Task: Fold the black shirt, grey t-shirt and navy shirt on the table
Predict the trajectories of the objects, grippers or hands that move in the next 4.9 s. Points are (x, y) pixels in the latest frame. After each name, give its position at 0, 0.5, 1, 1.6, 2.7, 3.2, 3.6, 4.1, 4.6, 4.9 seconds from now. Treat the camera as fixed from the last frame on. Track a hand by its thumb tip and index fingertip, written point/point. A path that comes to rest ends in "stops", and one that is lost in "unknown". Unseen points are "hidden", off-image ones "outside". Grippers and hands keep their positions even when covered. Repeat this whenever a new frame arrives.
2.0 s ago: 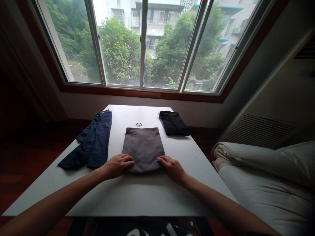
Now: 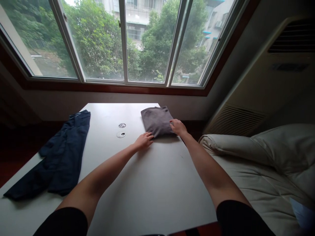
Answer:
navy button-up shirt: (62, 155) (62, 155) (85, 164) (116, 176) (105, 173) (100, 172) (100, 173) (104, 179) (107, 184) (105, 179)
left hand: (152, 143)/(154, 138) (100, 141)/(99, 138) unknown
right hand: (172, 125)/(170, 123) (154, 127)/(154, 125) (135, 138)/(133, 138) (127, 141)/(129, 142) (149, 130)/(149, 129) (126, 146)/(128, 142) (151, 129)/(152, 131) (132, 136)/(131, 132) (123, 146)/(125, 139) (120, 138)/(123, 132)

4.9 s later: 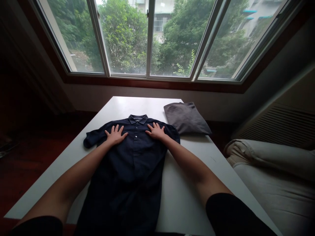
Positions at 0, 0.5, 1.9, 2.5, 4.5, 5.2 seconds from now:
navy button-up shirt: (130, 167) (129, 161) (131, 163) (131, 163) (130, 149) (128, 150)
left hand: (127, 133)/(123, 127) (127, 125)/(124, 120) (117, 164)/(121, 153) (124, 128)/(118, 123) (172, 210)/(184, 190) (169, 190)/(176, 174)

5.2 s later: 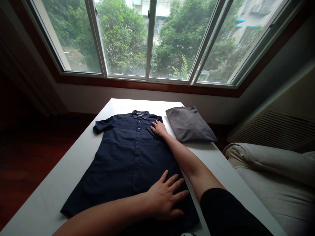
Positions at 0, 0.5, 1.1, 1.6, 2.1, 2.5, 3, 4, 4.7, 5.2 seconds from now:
left hand: (187, 216)/(190, 193) (162, 170)/(165, 158) (102, 126)/(95, 126) (99, 117)/(97, 119) unknown
right hand: (151, 127)/(153, 123) (151, 128)/(154, 122) (152, 136)/(152, 130) (155, 136)/(154, 131) stops

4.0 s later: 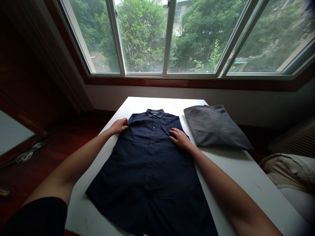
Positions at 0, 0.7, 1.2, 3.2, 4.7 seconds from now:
navy button-up shirt: (150, 164) (146, 167) (145, 168) (146, 168) (147, 165)
left hand: (128, 127)/(128, 125) (130, 123)/(129, 123) (129, 123)/(128, 123) (128, 133)/(127, 133) (142, 135)/(142, 131)
right hand: (170, 137)/(169, 132) (135, 125)/(134, 124) (130, 125)/(133, 126) (139, 115)/(138, 117) (139, 122)/(138, 124)

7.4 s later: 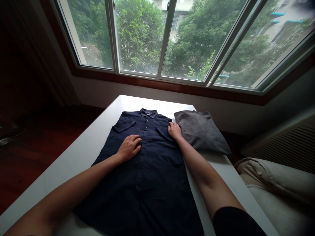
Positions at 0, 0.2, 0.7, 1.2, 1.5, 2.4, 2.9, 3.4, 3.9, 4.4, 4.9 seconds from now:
navy button-up shirt: (141, 167) (141, 164) (140, 164) (137, 166) (131, 169) (127, 170) (129, 173) (127, 174) (123, 177) (125, 176) (129, 172)
left hand: (140, 146)/(142, 141) (154, 181)/(160, 167) outside (184, 209)/(169, 202) (156, 221)/(140, 228) (146, 228)/(148, 232) (109, 192)/(113, 181) (88, 207)/(99, 192) (96, 221)/(103, 218) (96, 212)/(110, 206) (98, 231)/(121, 211)
right hand: (169, 126)/(170, 123) (169, 124)/(170, 121) (165, 121)/(167, 118) (163, 117)/(163, 115) (156, 113)/(156, 111) (141, 125)/(143, 121) (144, 127)/(145, 123) (117, 123)/(118, 119) (118, 120)/(116, 119) (132, 108)/(130, 108) (137, 116)/(137, 114)

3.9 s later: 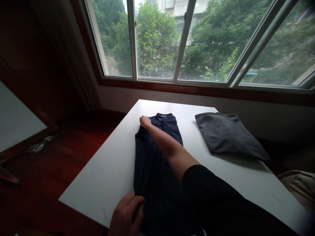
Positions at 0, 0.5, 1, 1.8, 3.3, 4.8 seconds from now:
navy button-up shirt: (158, 170) (163, 168) (163, 166) (164, 166) (171, 179) (170, 167)
left hand: (140, 204)/(145, 202) (141, 195)/(152, 192) (142, 212)/(160, 199) (155, 203)/(167, 191) (138, 221)/(162, 212) unknown
right hand: (142, 122)/(141, 122) (155, 111)/(153, 111) (160, 119)/(159, 117) (149, 127)/(152, 121) outside/(182, 218) (184, 134)/(184, 135)

